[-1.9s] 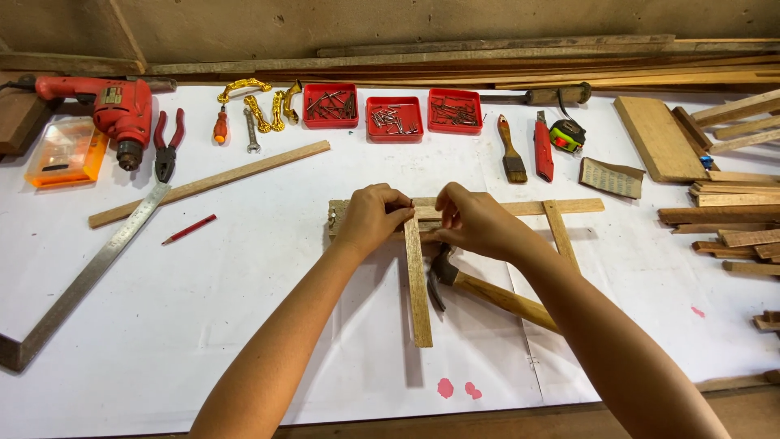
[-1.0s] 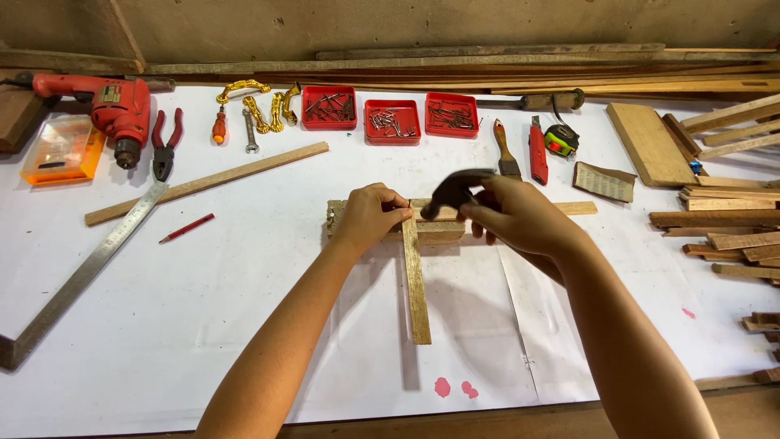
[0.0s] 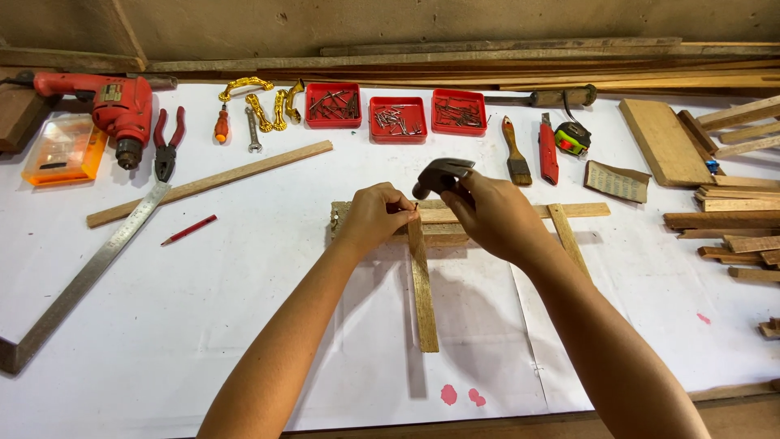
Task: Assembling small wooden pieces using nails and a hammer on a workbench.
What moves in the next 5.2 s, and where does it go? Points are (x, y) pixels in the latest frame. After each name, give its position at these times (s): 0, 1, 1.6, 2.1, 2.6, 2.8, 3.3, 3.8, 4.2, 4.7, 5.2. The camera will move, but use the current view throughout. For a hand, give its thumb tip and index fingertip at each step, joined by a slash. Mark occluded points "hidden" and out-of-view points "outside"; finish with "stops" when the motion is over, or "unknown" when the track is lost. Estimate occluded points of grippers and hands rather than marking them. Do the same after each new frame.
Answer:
left hand: (417, 216)/(411, 211) (417, 214)/(411, 210) (415, 211)/(410, 208) (413, 215)/(408, 210) (401, 217)/(408, 203) (401, 212)/(408, 197) (402, 210)/(406, 199) (404, 199)/(407, 198) stops

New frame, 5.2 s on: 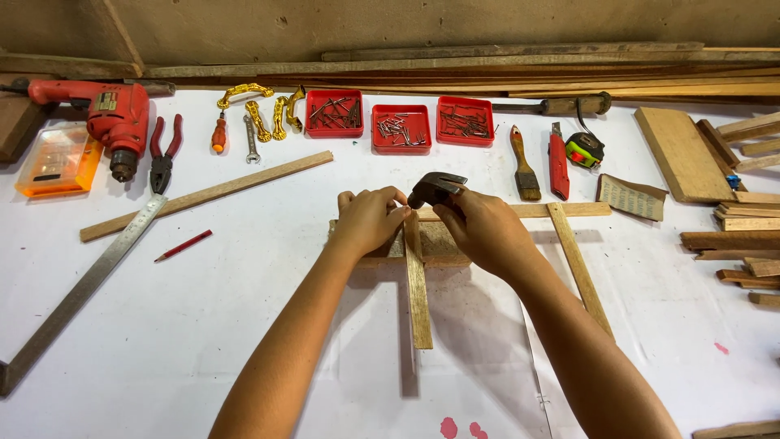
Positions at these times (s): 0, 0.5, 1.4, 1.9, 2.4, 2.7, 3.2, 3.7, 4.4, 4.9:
claw hammer with wooden handle: (445, 193) (447, 194) (442, 198) (468, 175) (458, 184) (447, 199) (469, 181) (470, 180) (456, 197) (472, 184)
right hand: (438, 209)/(447, 207) (441, 210)/(452, 211) (436, 214)/(445, 205) (457, 189)/(464, 171) (449, 203)/(453, 192) (440, 217)/(445, 201) (459, 201)/(469, 190) (458, 200)/(466, 185) (446, 217)/(458, 193) (459, 205)/(474, 179)

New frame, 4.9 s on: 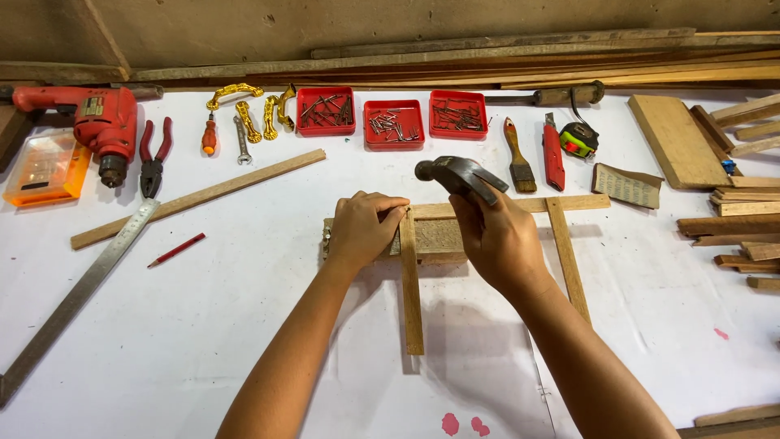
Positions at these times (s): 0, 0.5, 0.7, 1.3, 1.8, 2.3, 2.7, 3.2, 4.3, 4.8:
claw hammer with wooden handle: (467, 180) (438, 202) (449, 180) (443, 196) (434, 204) stops
left hand: (404, 210)/(409, 207) (404, 209)/(405, 206) (403, 211)/(408, 205) (403, 211)/(406, 208) (400, 208)/(403, 205) (401, 210)/(404, 207) (398, 207)/(403, 205) (394, 212)/(398, 187) (397, 209)/(392, 203) (395, 211)/(401, 204)
right hand: (455, 202)/(469, 175) (434, 220)/(440, 208) (441, 201)/(446, 192) (436, 214)/(442, 203) (429, 222)/(438, 212) (430, 219)/(441, 213) (429, 219)/(439, 208) (427, 222)/(439, 218) (425, 217)/(435, 212) (427, 219)/(441, 207)

